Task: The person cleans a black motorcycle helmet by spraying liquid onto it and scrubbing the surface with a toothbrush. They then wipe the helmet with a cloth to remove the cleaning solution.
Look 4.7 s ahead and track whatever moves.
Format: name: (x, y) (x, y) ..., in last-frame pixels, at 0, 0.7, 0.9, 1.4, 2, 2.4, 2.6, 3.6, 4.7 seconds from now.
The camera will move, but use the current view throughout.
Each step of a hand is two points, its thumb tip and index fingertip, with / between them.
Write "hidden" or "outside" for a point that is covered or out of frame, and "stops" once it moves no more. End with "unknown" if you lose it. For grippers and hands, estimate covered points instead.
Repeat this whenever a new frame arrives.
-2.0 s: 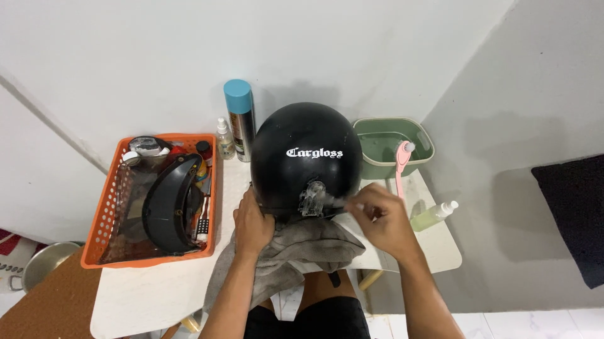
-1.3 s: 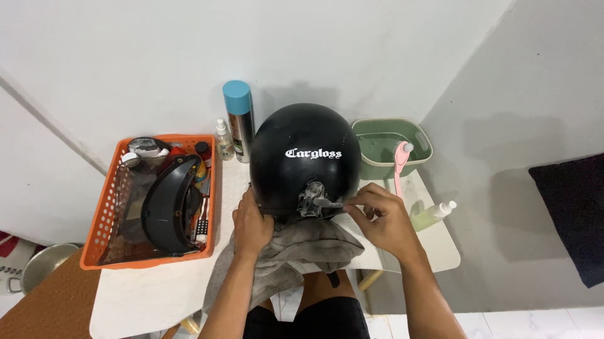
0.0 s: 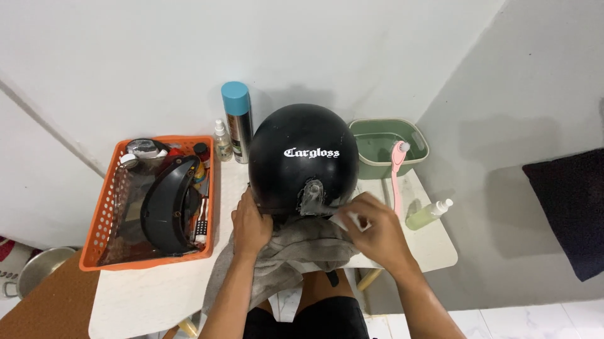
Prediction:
clear toothbrush: (338, 213) (347, 200) (348, 197) (378, 171) (372, 177) stops
grey cloth: (279, 253) (279, 253) (279, 253) (279, 253) (283, 249) (285, 254) (286, 256) (274, 259) (287, 242)
left hand: (262, 207)/(259, 188) (262, 207)/(260, 188) (261, 208)/(260, 189) (263, 209)/(258, 188) (292, 254)/(273, 230) (272, 252)/(271, 249) (254, 246)/(253, 240) (299, 277)/(298, 284) (300, 237)/(249, 220)
right hand: (339, 216)/(336, 215) (350, 202)/(346, 202) (351, 201)/(349, 199) (375, 188)/(378, 178) (346, 231)/(353, 211) (351, 248)/(346, 256) (342, 249)/(339, 242) (326, 280)/(321, 263) (339, 226)/(337, 220)

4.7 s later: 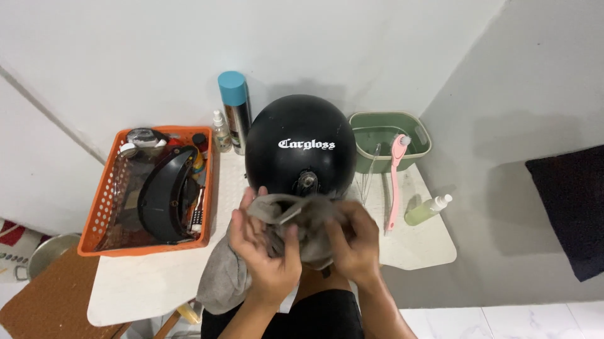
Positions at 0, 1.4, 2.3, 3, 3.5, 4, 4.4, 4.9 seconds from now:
grey cloth: (277, 234) (265, 238) (282, 244) (285, 225) (285, 235) stops
left hand: (291, 229)/(238, 211) (304, 210)/(307, 199) (280, 235)/(276, 221) (258, 205)/(238, 165) (270, 201)/(240, 164) (263, 205)/(243, 166) (260, 207)/(244, 165) (259, 211)/(243, 166)
right hand: (332, 219)/(331, 213) (333, 231)/(332, 232) (353, 242)/(357, 241) (306, 201)/(317, 178) (314, 227)/(315, 206) (310, 226)/(306, 197) (313, 221)/(305, 200) (315, 215)/(302, 198)

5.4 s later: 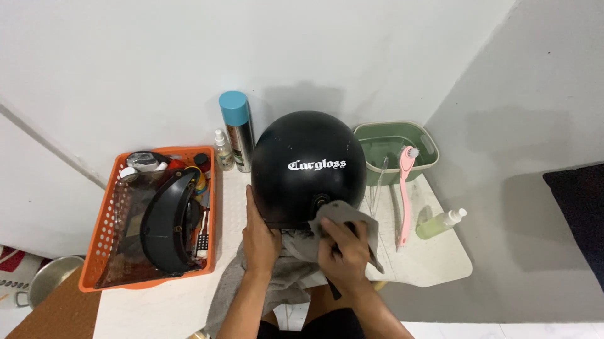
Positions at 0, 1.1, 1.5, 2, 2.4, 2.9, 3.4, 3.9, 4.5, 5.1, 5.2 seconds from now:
grey cloth: (295, 256) (293, 260) (294, 256) (295, 260) (292, 255) (294, 260) (290, 261) (287, 272) (288, 270) (287, 264) (286, 265)
right hand: (337, 232)/(323, 222) (325, 241)/(312, 223) (329, 239)/(317, 220) (332, 251)/(322, 229) (325, 230)/(319, 202) (325, 248)/(331, 218) (312, 244)/(314, 205) (306, 275)/(302, 239) (307, 267)/(312, 229) (309, 256)/(318, 220) (308, 251)/(310, 215)

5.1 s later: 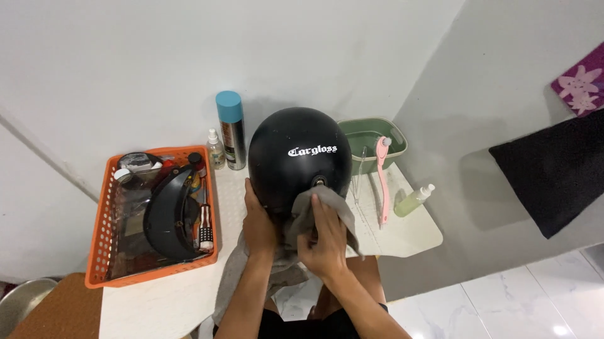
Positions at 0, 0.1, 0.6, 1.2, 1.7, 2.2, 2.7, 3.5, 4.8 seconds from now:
left hand: (271, 206)/(246, 178) (269, 210)/(245, 176) (268, 216)/(245, 179) (265, 210)/(248, 175) (269, 209)/(248, 175) (266, 208)/(247, 176) (267, 217)/(247, 179) (269, 215)/(246, 177) (284, 195)/(258, 163)
right hand: (308, 233)/(316, 198) (307, 229)/(308, 194) (311, 229)/(304, 202) (322, 225)/(304, 214) (323, 233)/(305, 217) (330, 223)/(316, 208) (336, 217)/(320, 199) (335, 219)/(322, 196) (320, 223)/(317, 201)

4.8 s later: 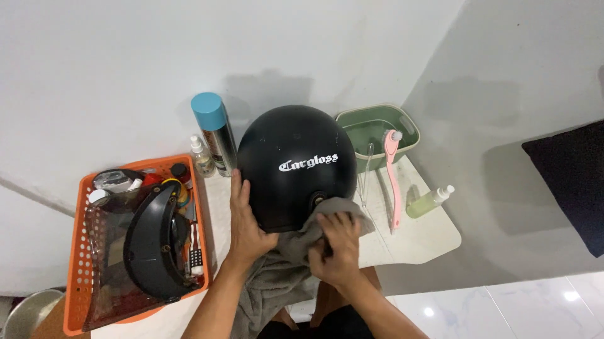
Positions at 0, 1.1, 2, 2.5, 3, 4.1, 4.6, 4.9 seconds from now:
left hand: (280, 213)/(245, 182) (276, 211)/(236, 177) (304, 196)/(296, 159) (334, 138)/(317, 106) (332, 128)/(321, 106) (321, 121)/(318, 108) (323, 123)/(316, 107) (314, 117)/(317, 107)
right hand: (322, 242)/(318, 217) (326, 251)/(325, 216) (318, 261)/(306, 250) (319, 264)/(306, 254) (319, 263)/(305, 256) (369, 251)/(381, 242) (348, 214)/(348, 189) (345, 224)/(347, 199)

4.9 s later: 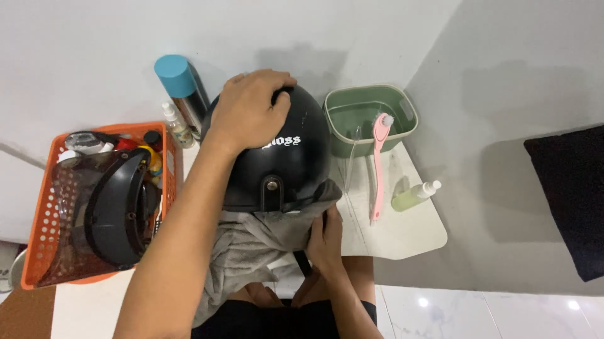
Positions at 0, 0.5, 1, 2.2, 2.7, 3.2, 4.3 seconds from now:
grey cloth: (261, 240) (257, 241) (259, 239) (254, 238) (251, 244) (246, 245) (250, 241)
left hand: (286, 93)/(294, 82) (303, 110)/(295, 84) (301, 100)/(296, 83) (199, 157)/(223, 142) (200, 157)/(220, 148) (203, 162)/(215, 150) (201, 156)/(215, 147)
right hand: (321, 212)/(328, 186) (319, 216)/(320, 193) (320, 212)/(316, 193) (288, 228)/(295, 219) (284, 215)/(289, 229) (283, 206)/(281, 204) (405, 184)/(436, 176)

